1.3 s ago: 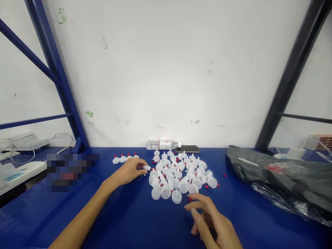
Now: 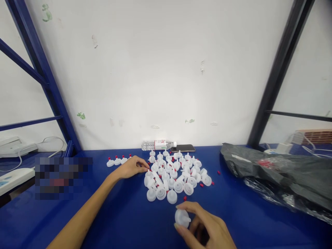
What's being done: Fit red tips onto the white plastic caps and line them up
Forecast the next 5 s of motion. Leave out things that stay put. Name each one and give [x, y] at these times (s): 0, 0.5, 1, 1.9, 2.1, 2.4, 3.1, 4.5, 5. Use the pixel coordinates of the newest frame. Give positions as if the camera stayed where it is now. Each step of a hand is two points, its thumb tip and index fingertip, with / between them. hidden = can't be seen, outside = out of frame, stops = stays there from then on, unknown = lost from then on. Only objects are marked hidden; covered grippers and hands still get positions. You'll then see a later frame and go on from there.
white plastic cap: [182, 218] [184, 216] [185, 217] [187, 214] [187, 214] [188, 212] [190, 213] [138, 159] [138, 158]
small red tip: [149, 170] [146, 155] [180, 207] [183, 204] [184, 203] [184, 202] [186, 202] hidden hidden
left hand: [149, 170]/[150, 170] [146, 157]/[147, 157] [179, 208]/[185, 208] [186, 206]/[188, 203] [186, 204]/[188, 201] [187, 202]/[189, 201] [189, 204]/[189, 201] [141, 155]/[138, 150] [150, 155]/[150, 154]
right hand: [176, 225]/[175, 212] [180, 222]/[175, 209] [180, 222]/[175, 210] [182, 219]/[178, 199] [183, 218]/[182, 192] [184, 215]/[183, 192] [187, 213]/[184, 195] unknown

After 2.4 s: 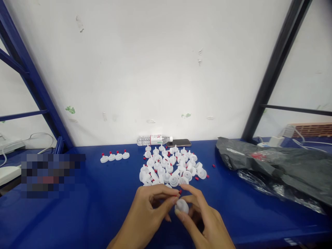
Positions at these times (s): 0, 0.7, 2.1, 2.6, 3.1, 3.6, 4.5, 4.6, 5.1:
white plastic cap: [182, 207] [184, 207] [133, 154] stops
white plastic cap: [147, 154] [147, 154] [147, 154] [146, 155] [147, 152] [188, 195] [185, 206] stops
small red tip: [178, 197] [180, 197] hidden hidden hidden [133, 149] stops
small red tip: hidden hidden hidden hidden hidden [143, 158] [144, 158] [142, 157] [170, 199]
left hand: [181, 196]/[183, 195] [183, 199]/[183, 196] [136, 150]/[133, 146] [145, 150]/[145, 150] [148, 149]/[148, 150] [187, 194]/[190, 193] [143, 158]/[145, 161] [142, 156]/[144, 159] [170, 197]/[178, 200]

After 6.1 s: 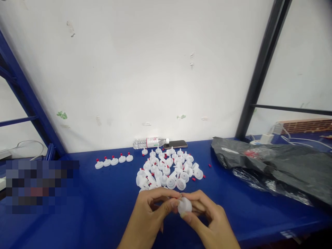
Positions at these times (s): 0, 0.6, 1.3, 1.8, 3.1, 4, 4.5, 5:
white plastic cap: [184, 206] [97, 168] [96, 171] stops
white plastic cap: [165, 194] [165, 194] [165, 194] [165, 195] [184, 204] [184, 207] [185, 202] [188, 201]
small red tip: [178, 200] hidden hidden [93, 167] stops
small red tip: [177, 195] [177, 195] [177, 195] [177, 195] [167, 185] [179, 200] [175, 193] [179, 194]
left hand: [181, 200]/[184, 199] [98, 163]/[100, 166] [102, 163]/[99, 160] [165, 189]/[166, 191] [168, 189]/[173, 187] [183, 199]/[184, 198] [175, 191]/[176, 192] [183, 201]/[182, 189]
right hand: [179, 212]/[179, 203] [184, 203]/[179, 186] [184, 205]/[178, 192] [182, 204]/[179, 196] [182, 211]/[181, 200] [182, 213]/[182, 204] [185, 207]/[183, 199] [187, 206]/[184, 198]

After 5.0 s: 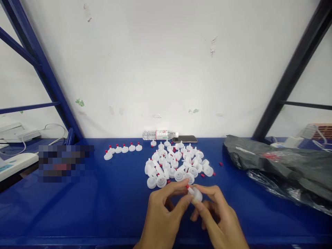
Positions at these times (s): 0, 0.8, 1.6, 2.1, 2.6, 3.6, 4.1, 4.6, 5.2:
white plastic cap: [196, 194] [125, 152] [114, 167] [114, 164] [116, 161] [116, 157] stops
white plastic cap: [151, 182] [151, 182] [151, 182] [151, 182] [151, 182] [151, 182] [151, 182] [147, 181] [185, 203]
small red tip: [188, 187] [123, 147] [113, 163] [114, 159] [115, 156] [115, 152] stops
left hand: [192, 194]/[191, 183] [122, 150]/[122, 147] [114, 163]/[116, 161] [106, 164]/[113, 163] [111, 170]/[119, 167] [110, 169]/[118, 158] [141, 170]/[146, 168] [146, 175]/[146, 180] [182, 190]/[181, 191]
right hand: [195, 199]/[192, 191] [192, 199]/[190, 189] [191, 201]/[186, 195] [191, 202]/[188, 193] [191, 203]/[187, 196] [190, 203]/[188, 195] [190, 203]/[187, 196] [189, 202]/[186, 199] [183, 206]/[182, 199]

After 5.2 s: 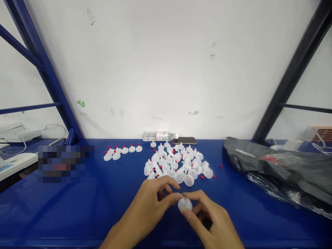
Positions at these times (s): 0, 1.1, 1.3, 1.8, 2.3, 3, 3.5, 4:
small red tip: hidden [171, 186] [170, 187] [156, 204] [158, 203] [173, 194] [180, 201] [186, 195]
left hand: [181, 192]/[181, 193] [168, 191]/[172, 192] [168, 189]/[173, 191] [148, 189]/[151, 187] [154, 201]/[158, 205] [172, 193]/[176, 196] [182, 203]/[184, 205] [190, 196]/[190, 192]
right hand: [183, 209]/[182, 201] [181, 213]/[180, 206] [181, 213]/[180, 206] [181, 212]/[180, 205] [181, 213]/[180, 204] [180, 214]/[180, 206] [179, 215]/[178, 209] [184, 209]/[183, 200]

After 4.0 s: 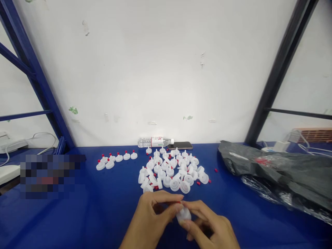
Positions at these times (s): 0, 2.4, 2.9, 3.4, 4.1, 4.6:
white plastic cap: [184, 215] [116, 164] stops
small red tip: [182, 203] [115, 159] stops
small red tip: [156, 187] [156, 187] [156, 187] [156, 187] [156, 196] [157, 194]
left hand: [185, 205]/[186, 200] [135, 168]/[136, 166] [141, 185]/[148, 177] [139, 189]/[147, 182] [150, 194]/[151, 188] [145, 196]/[147, 194]

